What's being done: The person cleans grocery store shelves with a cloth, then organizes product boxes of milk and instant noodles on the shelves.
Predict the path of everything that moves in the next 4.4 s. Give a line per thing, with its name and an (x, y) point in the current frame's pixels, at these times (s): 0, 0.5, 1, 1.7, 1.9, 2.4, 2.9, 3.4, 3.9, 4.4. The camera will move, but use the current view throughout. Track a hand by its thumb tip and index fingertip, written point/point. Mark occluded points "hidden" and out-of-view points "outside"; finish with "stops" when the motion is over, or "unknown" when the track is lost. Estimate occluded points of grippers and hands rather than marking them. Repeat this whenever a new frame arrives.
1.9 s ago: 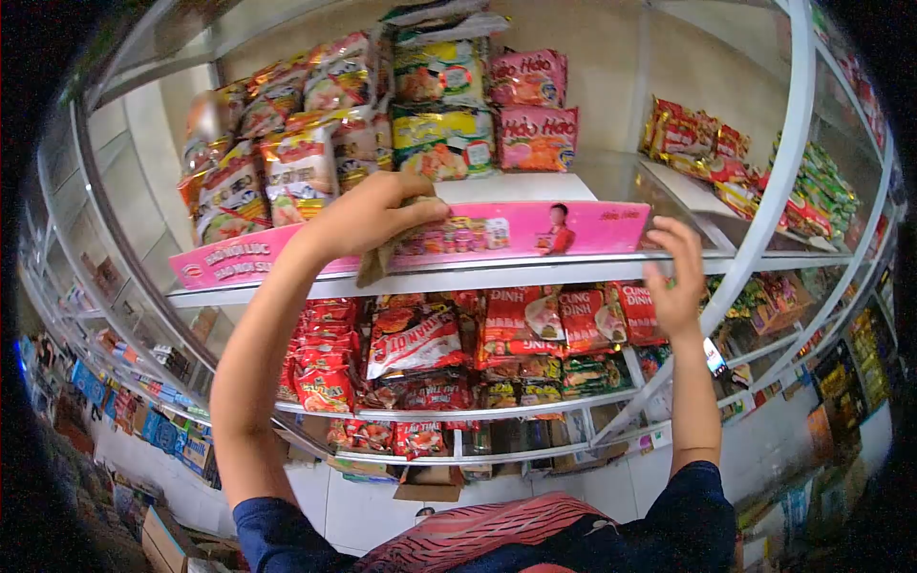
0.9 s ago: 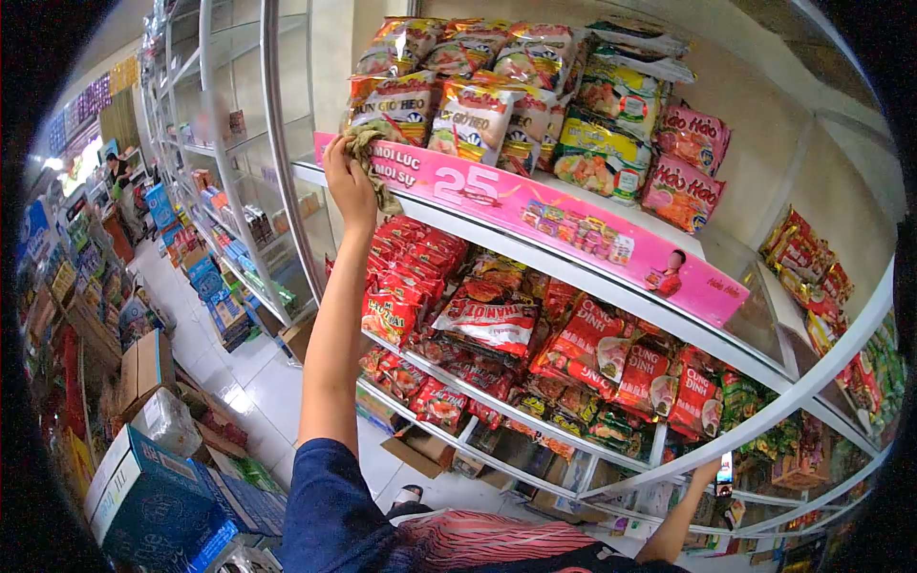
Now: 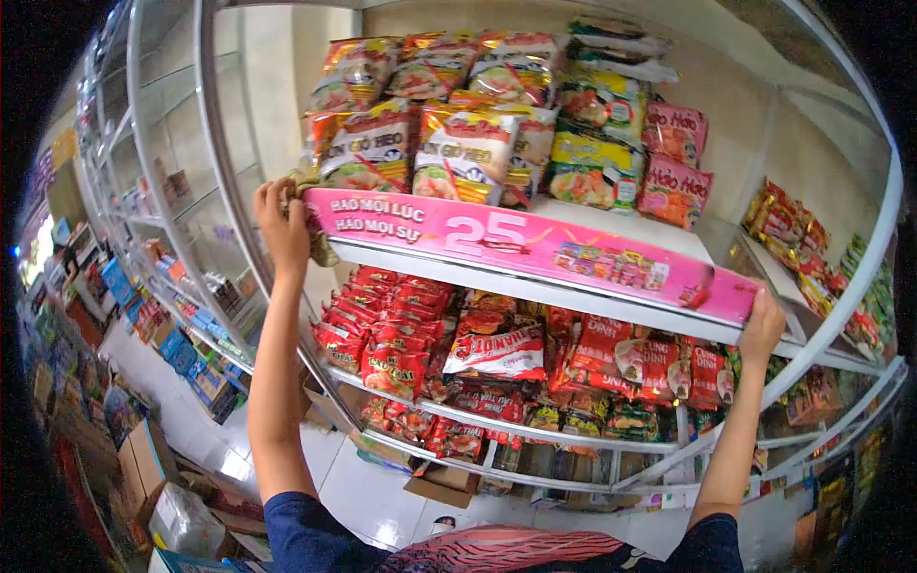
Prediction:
olive green cleaning cloth: (307, 208) (565, 230) (438, 223) (329, 223) (416, 232) (699, 285) (310, 204) (503, 454) (596, 556) outside
left hand: (294, 204)/(290, 185) (565, 232)/(538, 233) (733, 323)/(747, 312) (318, 182)/(311, 179) (493, 206)/(483, 190) (737, 325)/(742, 316) (314, 195)/(306, 183) (505, 444)/(507, 442) (614, 544)/(621, 538) unknown
right hand: (762, 289)/(751, 284) (758, 287)/(752, 291) (758, 291)/(753, 307) (762, 301)/(751, 314) (759, 305)/(749, 315) (752, 313)/(749, 315) (755, 314)/(750, 305) (721, 375)/(728, 360) (600, 550)/(603, 535) outside

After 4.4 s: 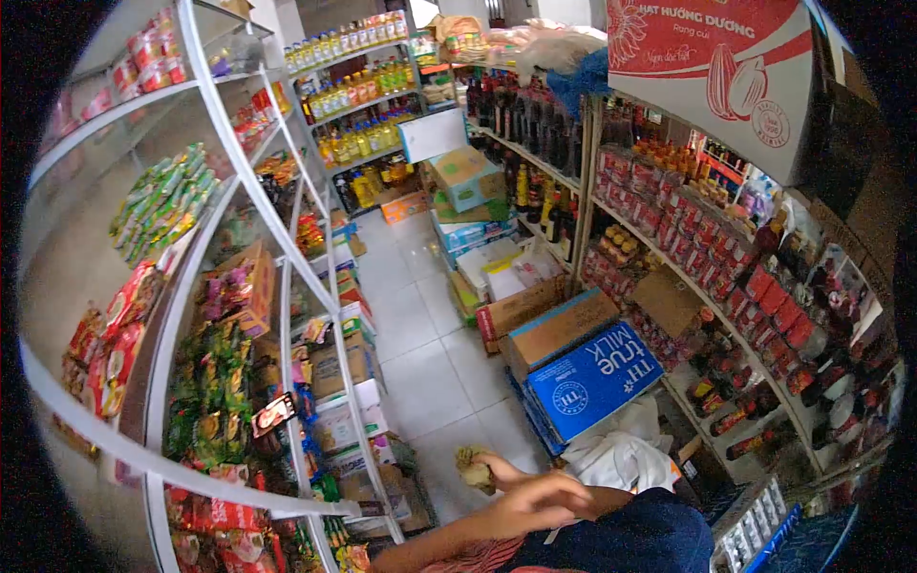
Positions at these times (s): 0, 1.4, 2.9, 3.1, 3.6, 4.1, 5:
olive green cleaning cloth: (474, 468) (390, 239) (277, 253) (281, 246) (274, 264) (273, 260) (278, 256)
left hand: (562, 522)/(580, 501) (390, 242)/(390, 243) (302, 241)/(290, 245) (300, 240)/(290, 244) (297, 245)/(292, 248) (296, 246)/(289, 248) (296, 255)/(289, 256)
right hand: (471, 458)/(462, 457) (390, 246)/(389, 231) (279, 251)/(275, 253) (284, 245)/(279, 246) (273, 264)/(272, 265) (273, 260)/(270, 260) (276, 255)/(273, 258)

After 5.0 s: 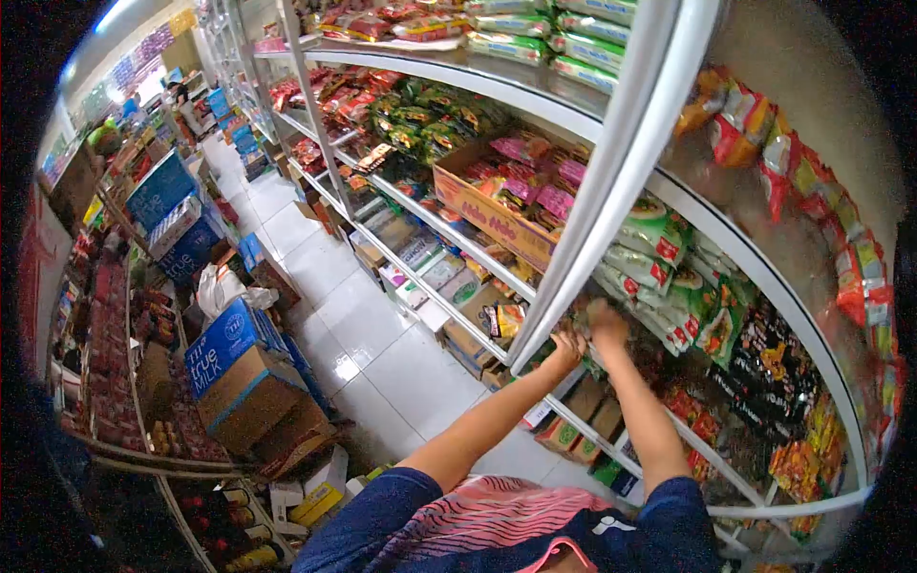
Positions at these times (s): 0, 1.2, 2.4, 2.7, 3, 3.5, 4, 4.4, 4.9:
olive green cleaning cloth: (590, 312) (726, 433) (741, 378) (723, 225) (683, 146) (721, 177) (826, 294) (836, 336) hidden
left hand: (570, 345)/(572, 329) (576, 346)/(576, 332) (654, 236)/(676, 220) (661, 162)/(683, 118) (655, 165)/(680, 121) (658, 163)/(683, 124) (664, 172)/(682, 126) (754, 263)/(765, 238) (748, 255)/(757, 237)
right hand: (590, 306)/(597, 305) (719, 432)/(717, 439) (731, 395)/(747, 370) (722, 202)/(731, 172) (675, 137)/(688, 133) (723, 183)/(730, 159) (821, 294)/(832, 279) (839, 341)/(853, 328) unknown

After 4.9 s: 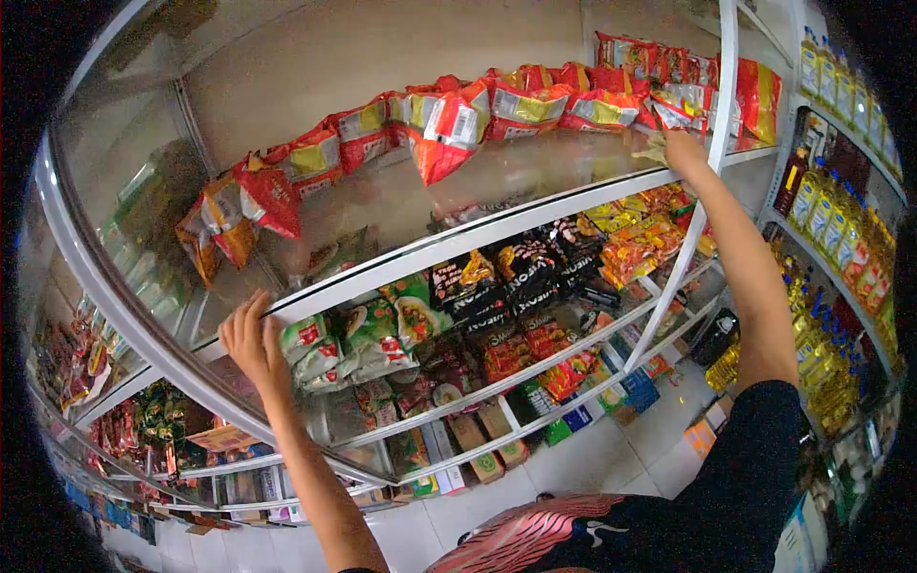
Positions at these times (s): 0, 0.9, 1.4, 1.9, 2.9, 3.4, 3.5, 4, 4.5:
olive green cleaning cloth: (655, 148) (639, 141) (536, 161) (405, 224) (334, 190) (344, 255) (400, 265) (680, 169) (614, 208)
right hand: (665, 145)/(666, 142) (644, 141)/(640, 127) (531, 160)/(534, 146) (393, 221)/(402, 199) (346, 187)/(351, 183) (336, 255)/(335, 230) (388, 252)/(381, 222) (685, 167)/(693, 147) (621, 199)/(640, 194)

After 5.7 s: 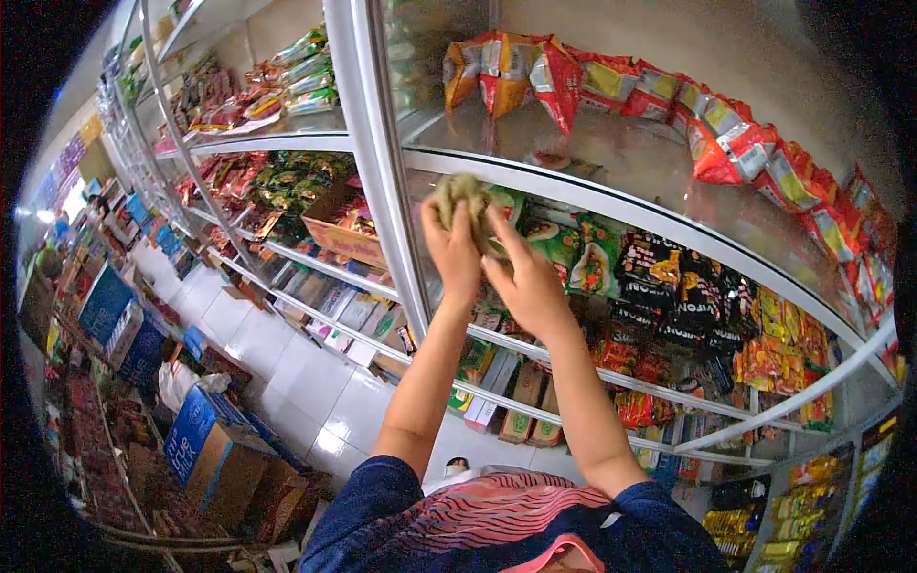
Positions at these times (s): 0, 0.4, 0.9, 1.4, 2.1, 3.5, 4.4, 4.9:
olive green cleaning cloth: (461, 203) (458, 183) (480, 297) (501, 295) (442, 287) (608, 356) (301, 463) (237, 411)
left hand: (461, 200)/(449, 188) (471, 195)/(450, 180) (478, 303)/(474, 297) (505, 306)/(499, 301) (452, 290)/(445, 288) (534, 385)/(517, 361) (286, 459)/(300, 452) (228, 418)/(238, 419)
right hand: (493, 259)/(495, 220) (646, 187)/(646, 174) (610, 311)/(606, 303) (580, 348)/(585, 335) (585, 349)/(586, 341) (599, 375)/(598, 371) (295, 461)/(284, 444) (239, 397)/(235, 397)

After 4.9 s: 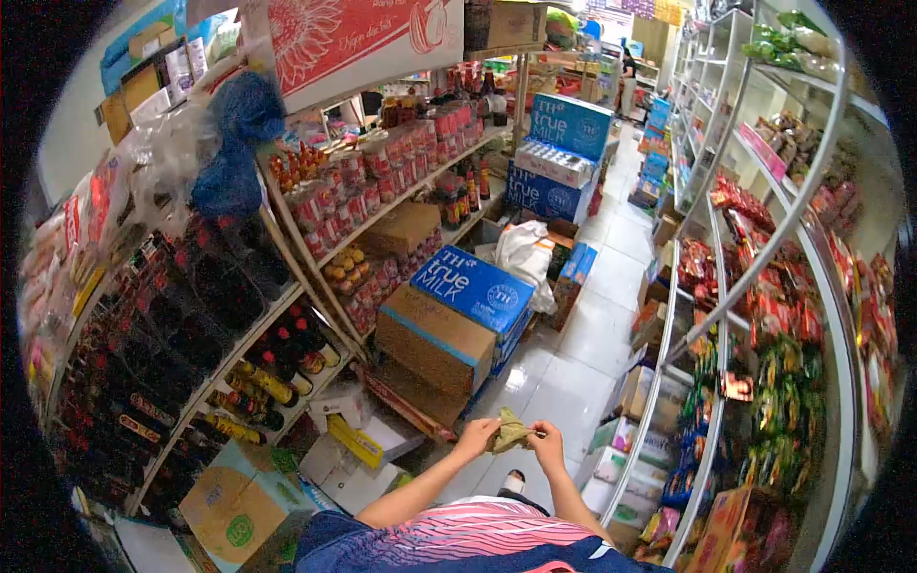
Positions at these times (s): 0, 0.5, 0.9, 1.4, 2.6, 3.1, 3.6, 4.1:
olive green cleaning cloth: (509, 433) (530, 356) (544, 269) (629, 219) (632, 109) (591, 105) (553, 93) (539, 90)
left hand: (498, 420)/(500, 427) (513, 347)/(505, 351) (540, 271)/(535, 270) (627, 205)/(627, 199) (621, 127)/(619, 124) (613, 110)/(610, 106) (606, 113)/(607, 110) (605, 113)/(606, 111)
right hand: (528, 436)/(527, 428) (552, 346)/(552, 342) (579, 273)/(575, 268) (625, 234)/(623, 229) (637, 106)/(635, 101) (592, 106)/(589, 103) (556, 95)/(553, 92) (542, 91)/(537, 90)

